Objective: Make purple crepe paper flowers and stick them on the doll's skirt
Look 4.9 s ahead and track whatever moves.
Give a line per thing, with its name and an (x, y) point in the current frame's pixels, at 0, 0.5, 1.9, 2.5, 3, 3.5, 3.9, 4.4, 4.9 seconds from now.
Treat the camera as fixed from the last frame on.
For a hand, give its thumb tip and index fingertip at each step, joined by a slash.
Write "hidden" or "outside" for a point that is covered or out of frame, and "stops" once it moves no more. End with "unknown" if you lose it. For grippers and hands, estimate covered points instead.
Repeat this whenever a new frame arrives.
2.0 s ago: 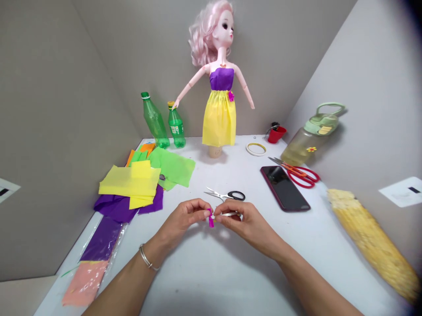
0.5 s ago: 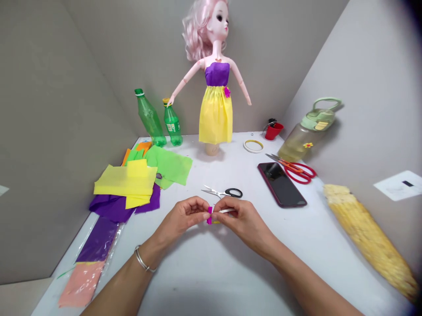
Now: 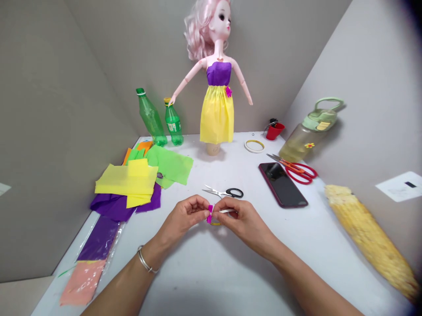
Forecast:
small magenta crepe paper flower: (210, 215) (210, 212) (208, 213) (210, 213) (210, 213) (211, 215) (215, 209) (214, 206) (212, 210)
thin roll of double-sided tape: (221, 215) (224, 213) (226, 213) (225, 211) (226, 214) (227, 218) (212, 213) (211, 221) (206, 221)
right hand: (215, 213)/(213, 218) (215, 213)/(215, 217) (216, 211)/(214, 215) (215, 212)/(213, 210) (216, 214)/(212, 218) (217, 217)/(214, 222) (217, 209)/(218, 215) (218, 205)/(213, 207) (216, 207)/(217, 210)

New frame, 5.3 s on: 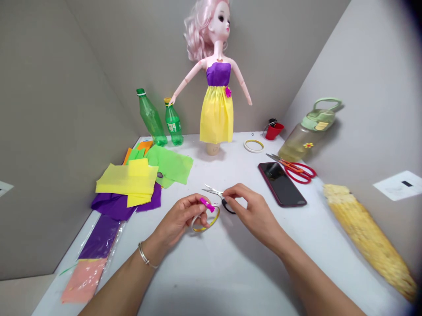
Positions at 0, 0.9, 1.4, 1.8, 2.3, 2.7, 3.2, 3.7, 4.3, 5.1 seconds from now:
small magenta crepe paper flower: (207, 205) (195, 189) (184, 182) (191, 186) (195, 190) (197, 190) (196, 188) (195, 190) (197, 192) (199, 193)
thin roll of double-sided tape: (206, 218) (196, 205) (188, 197) (191, 201) (194, 204) (196, 204) (197, 207) (197, 208) (193, 210) (193, 210)
black-handled scissors: (223, 197) (224, 198) (217, 198) (216, 201) (219, 201) (220, 204) (220, 202) (219, 204) (222, 207) (225, 208)
left hand: (208, 206)/(209, 206) (193, 193)/(198, 187) (186, 189)/(185, 184) (193, 192)/(195, 183) (197, 196)/(199, 187) (199, 197)/(201, 188) (199, 196)/(201, 190) (201, 197)/(204, 191) (199, 195)/(198, 198) (199, 197)/(197, 202)
right hand: (229, 199)/(224, 200) (238, 206)/(230, 199) (227, 211)/(218, 197) (224, 212)/(216, 199) (228, 211)/(218, 201) (229, 211)/(219, 202) (229, 212)/(218, 202) (229, 216)/(217, 205) (231, 217)/(219, 208) (232, 218)/(222, 213)

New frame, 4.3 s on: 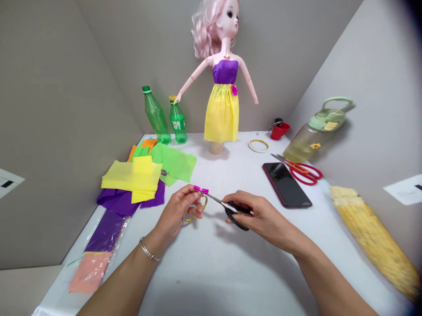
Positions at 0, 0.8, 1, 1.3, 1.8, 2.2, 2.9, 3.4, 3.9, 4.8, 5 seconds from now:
small magenta crepe paper flower: (201, 190) (203, 192) (201, 193) (203, 194) (203, 194) (201, 191) (202, 191) (210, 202) (212, 187) (214, 183) (214, 182)
thin roll of double-sided tape: (196, 208) (198, 208) (197, 209) (196, 209) (195, 210) (196, 211) (195, 211) (201, 217) (199, 215) (199, 202) (199, 202)
black-handled scissors: (226, 205) (229, 207) (226, 208) (228, 208) (232, 208) (229, 207) (230, 210) (231, 213) (231, 203) (226, 195) (226, 196)
left hand: (202, 193)/(202, 196) (203, 195)/(201, 200) (203, 195)/(201, 198) (203, 196)/(202, 199) (204, 198)/(201, 202) (203, 195)/(199, 199) (203, 195)/(202, 200) (209, 205)/(209, 208) (209, 201)/(206, 207) (193, 191)/(197, 198) (186, 182)/(200, 197)
right hand: (235, 216)/(223, 206) (235, 217)/(225, 212) (231, 220)/(223, 213) (231, 221)/(224, 210) (233, 219)/(227, 211) (235, 222)/(227, 206) (236, 224)/(225, 211) (236, 223)/(220, 210) (233, 215)/(223, 201) (232, 205)/(224, 193) (232, 205)/(225, 192)

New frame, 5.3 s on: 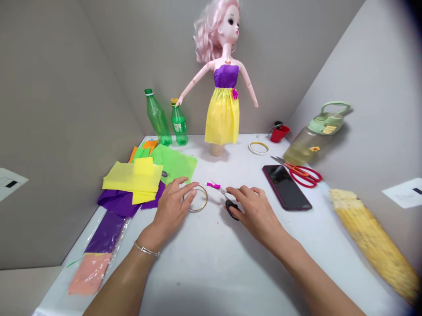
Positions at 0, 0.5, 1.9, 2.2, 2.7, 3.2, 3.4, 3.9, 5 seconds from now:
small magenta crepe paper flower: (214, 185) (205, 196) (207, 196) (213, 203) (214, 206) (215, 209) (218, 211) (216, 211) (220, 213)
left hand: (194, 192)/(197, 183) (200, 198)/(204, 193) (202, 199)/(202, 200) (205, 207)/(211, 205) (209, 215)/(220, 216) (213, 212)/(214, 204) (215, 211)/(214, 210) stops
right hand: (235, 203)/(227, 192) (231, 207)/(220, 197) (241, 203)/(228, 197) (234, 202)/(228, 201) (217, 209)/(219, 213) (221, 212)/(219, 213) (221, 213)/(217, 211) (222, 214)/(220, 219) (222, 206)/(220, 218)

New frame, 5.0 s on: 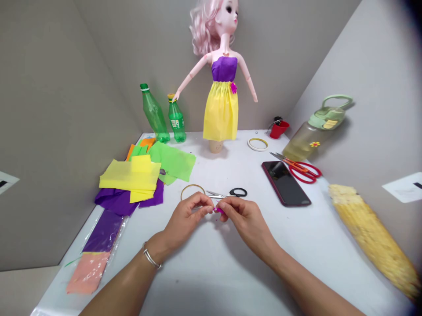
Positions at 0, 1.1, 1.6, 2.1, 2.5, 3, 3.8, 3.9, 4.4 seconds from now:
small magenta crepe paper flower: (219, 211) (216, 206) (212, 201) (213, 201) (212, 201) (212, 201) (216, 199) (217, 198) (221, 194)
left hand: (213, 207)/(212, 211) (210, 207)/(211, 207) (210, 206)/(212, 205) (210, 205)/(212, 206) (209, 205)/(210, 206) (209, 205)/(211, 206) (209, 203)/(207, 205) (208, 202)/(206, 204) (214, 205)/(213, 205)
right hand: (221, 204)/(219, 215) (217, 207)/(216, 208) (215, 208)/(216, 210) (215, 207)/(216, 209) (214, 208)/(217, 208) (215, 208)/(216, 209) (217, 206)/(222, 202) (219, 204)/(223, 202) (223, 199)/(226, 197)

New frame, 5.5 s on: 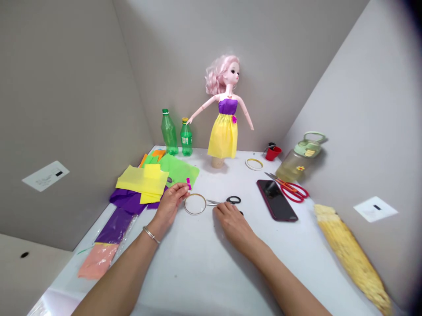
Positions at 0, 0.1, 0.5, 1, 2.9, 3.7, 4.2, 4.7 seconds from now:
small magenta crepe paper flower: (189, 184) (190, 186) (191, 187) (191, 188) (201, 194) (205, 197) (209, 201) (192, 187)
left hand: (190, 188)/(187, 187) (191, 189)/(189, 189) (192, 189)/(189, 189) (192, 191)/(189, 191) (201, 196)/(199, 199) (206, 199)/(202, 202) (210, 203)/(207, 205) (193, 190)/(192, 192)
right hand: (226, 219)/(216, 221) (230, 220)/(218, 224) (216, 229)/(211, 233) (261, 276)/(250, 273) unknown

